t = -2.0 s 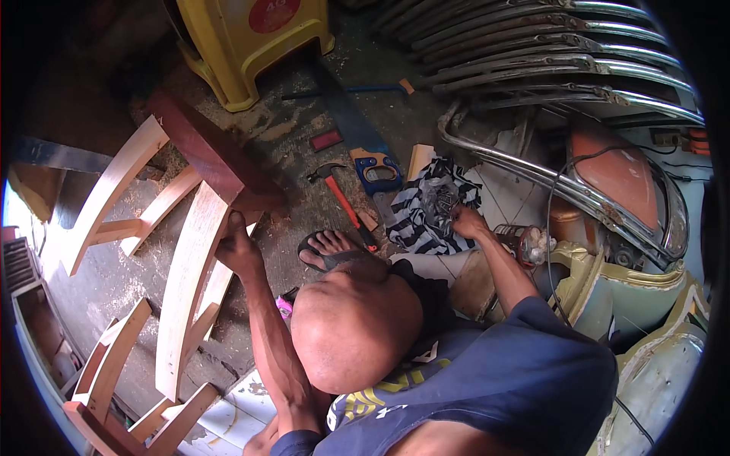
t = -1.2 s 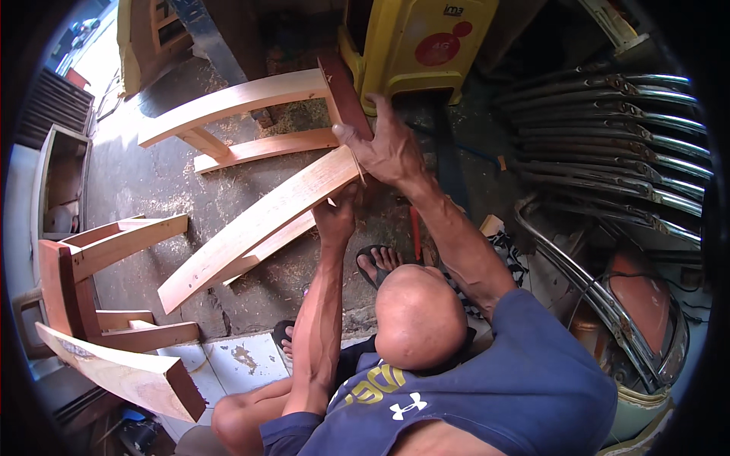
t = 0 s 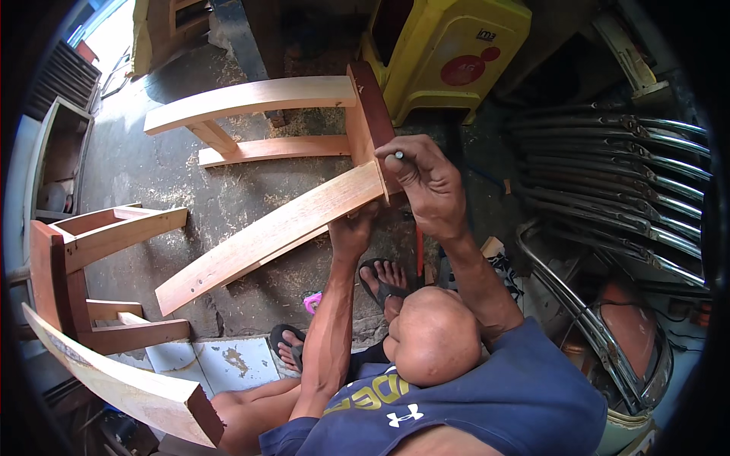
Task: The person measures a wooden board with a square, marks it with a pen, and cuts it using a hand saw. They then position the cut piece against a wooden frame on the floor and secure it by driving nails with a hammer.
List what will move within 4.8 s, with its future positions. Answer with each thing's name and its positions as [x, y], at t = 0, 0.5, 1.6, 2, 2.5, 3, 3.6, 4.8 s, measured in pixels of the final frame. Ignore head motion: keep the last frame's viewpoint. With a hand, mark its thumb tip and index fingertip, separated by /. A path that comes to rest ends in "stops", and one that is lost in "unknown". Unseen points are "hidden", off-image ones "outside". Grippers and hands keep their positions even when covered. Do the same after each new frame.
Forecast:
claw hammer with orange handle: [420, 253] [420, 253] [420, 253] [424, 248] [463, 217] [407, 156] [433, 186] [456, 189]
wooden stool frame with red-brown seat: [319, 203] [320, 206] [317, 208] [316, 206] [316, 203] [311, 208] [296, 218] [310, 207]
long metal nail: [398, 157] [382, 176] [364, 183] [366, 184] [366, 184] [366, 184] [354, 193] [356, 192]
left hand: [374, 206]/[364, 192] [376, 206]/[367, 190] [371, 203]/[364, 185] [379, 204]/[370, 188] [380, 201]/[371, 187] [356, 220]/[337, 217] [355, 196]/[357, 189] [368, 206]/[358, 189]
right hand: [397, 155]/[390, 141] [369, 182]/[372, 168] [356, 192]/[358, 172] [420, 226]/[428, 217] [453, 233]/[457, 229] [379, 171]/[377, 164] [453, 222]/[454, 169] [463, 222]/[460, 190]

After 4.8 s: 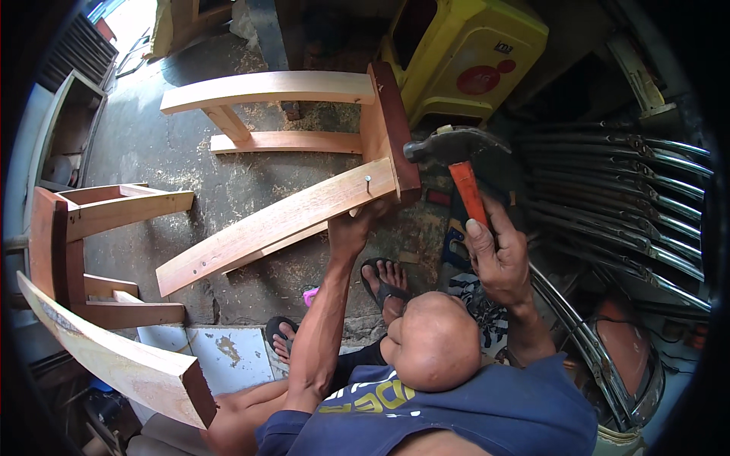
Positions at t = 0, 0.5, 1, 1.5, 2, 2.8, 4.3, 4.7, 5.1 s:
claw hammer with orange handle: [468, 192] [448, 194] [466, 182] [422, 178] [422, 191] [421, 197] [446, 184] [456, 175] [454, 178]
left hand: [379, 203]/[370, 186] [383, 205]/[370, 187] [386, 204]/[374, 186] [387, 202]/[374, 185] [391, 199]/[379, 180] [396, 198]/[384, 181] stops
right hand: [472, 223]/[471, 193] [457, 224]/[459, 189] [471, 223]/[476, 178] [446, 218]/[438, 163] [455, 226]/[446, 186] [457, 222]/[447, 191] [455, 213]/[453, 205] [461, 213]/[459, 193] [458, 217]/[458, 200]

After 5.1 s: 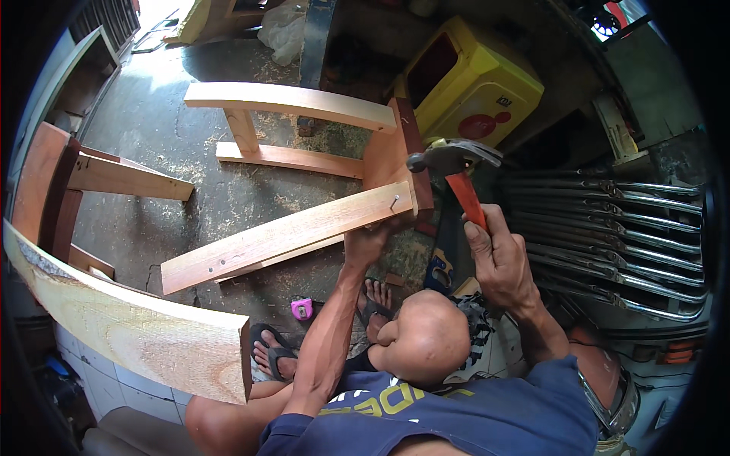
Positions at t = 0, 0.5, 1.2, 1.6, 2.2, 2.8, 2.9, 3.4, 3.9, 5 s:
claw hammer with orange handle: [465, 196] [475, 226] [439, 265] [430, 281] [423, 284] [420, 288] [422, 286] [423, 284] [425, 289] [430, 278]
wooden stool frame with red-brown seat: [331, 218] [335, 215] [348, 208] [350, 210] [348, 210] [350, 207] [351, 206] [354, 206] [360, 204] [360, 204]
short wooden board: [380, 225] [383, 226] [375, 228] [374, 227] [374, 227] [372, 228] [373, 228] [375, 228] [383, 251] [382, 258]
left hand: [396, 221]/[388, 204] [394, 231]/[383, 212] [386, 232]/[371, 210] [388, 233]/[376, 213] [389, 233]/[375, 212] [389, 234]/[373, 215] [390, 233]/[374, 214] [391, 233]/[376, 214] [401, 260]/[390, 240] [414, 266]/[398, 233]
right hand: [465, 228]/[464, 216] [469, 245]/[468, 247] [428, 282]/[433, 286] [419, 298]/[425, 294] [416, 303]/[421, 296] [413, 307]/[418, 302] [415, 306]/[419, 299] [417, 304]/[420, 297] [419, 307]/[422, 300] [409, 306]/[413, 288]

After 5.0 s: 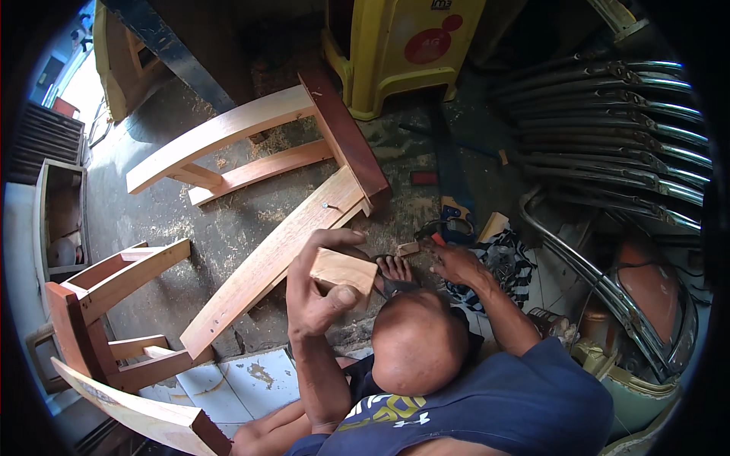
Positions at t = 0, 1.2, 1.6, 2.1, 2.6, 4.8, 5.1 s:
claw hammer with orange handle: [439, 242] [440, 253] [440, 253] [440, 253] [440, 253] [338, 56] [375, 175]
wooden stool frame with red-brown seat: [297, 223] [297, 223] [297, 223] [297, 234] [295, 235] [279, 189] [291, 189]
short wooden board: [343, 274] [321, 268] stops
blue crowbar: [456, 140] [470, 148] [521, 123] [483, 102] [490, 131] [483, 220] [483, 220]
left hand: [358, 295]/[352, 239] [372, 277]/[361, 257] [273, 240]/[263, 232] [276, 218]/[276, 236] [278, 219]/[279, 236] [276, 160]/[282, 182] [278, 158]/[285, 181]
right hand: [433, 270]/[432, 248] [466, 152]/[466, 141] [520, 145]/[520, 143] [525, 21]/[441, 76] [455, 101]/[450, 119] [439, 175]/[433, 148] [421, 197]/[431, 183]

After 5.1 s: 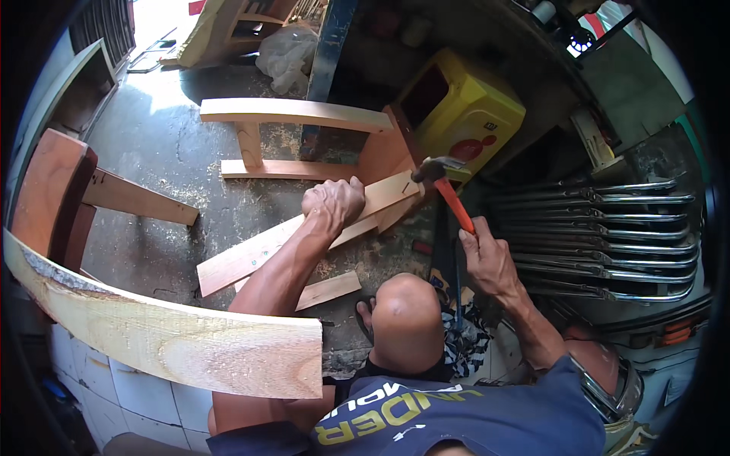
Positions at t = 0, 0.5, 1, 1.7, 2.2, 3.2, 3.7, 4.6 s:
claw hammer with orange handle: [452, 202] [444, 200] [468, 215] [413, 232] [419, 225] [398, 276] [420, 273] [420, 273]
wooden stool frame with red-brown seat: [351, 201] [353, 200] [353, 197] [348, 193] [342, 193] [352, 185] [347, 200] [360, 195]
short wooden board: [328, 290] [328, 290] [328, 290] [328, 290] [328, 290] [328, 290] [316, 292] [379, 224]
left hand: [352, 173]/[338, 196] [356, 176]/[339, 195] [352, 173]/[335, 195] [345, 178]/[318, 201] [336, 178]/[307, 204] [376, 177]/[387, 171] [378, 180]/[390, 172] [387, 229]/[380, 227]
right hand: [462, 228]/[467, 223] [456, 223]/[462, 221] [467, 242]/[465, 245] [400, 247]/[397, 264] [395, 236]/[390, 253] [384, 299]/[388, 297] [325, 293]/[320, 269] [352, 236]/[371, 221]

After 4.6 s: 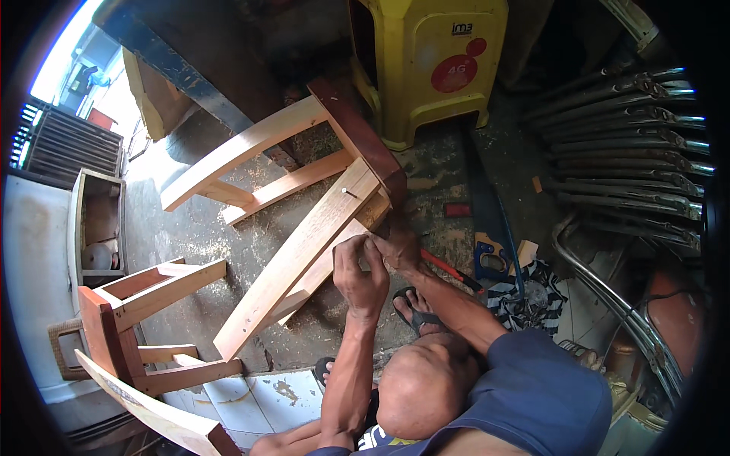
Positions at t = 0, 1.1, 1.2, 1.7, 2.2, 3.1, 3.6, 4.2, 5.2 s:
claw hammer with orange handle: [445, 268] [445, 268] [445, 268] [445, 268] [445, 268] [445, 268] [445, 268] [450, 270] [414, 242]
short wooden board: [367, 234] [398, 266] [401, 267] [389, 223] [380, 215] [381, 209] [370, 219] [372, 209] [379, 202]
left hand: [373, 240]/[365, 241] [381, 232]/[378, 226] [386, 231]/[382, 227] [405, 236]/[368, 208] [382, 235]/[374, 203] [380, 208]/[368, 193] [378, 224]/[360, 206] [379, 219]/[366, 203] [379, 218]/[373, 201]
right hand: [366, 235]/[385, 210] [407, 305]/[410, 277] [406, 304]/[411, 278] [397, 279]/[406, 249] [385, 248]/[398, 217] [399, 255]/[406, 231] [379, 240]/[378, 228] [409, 256]/[410, 239] [409, 244]/[409, 228]

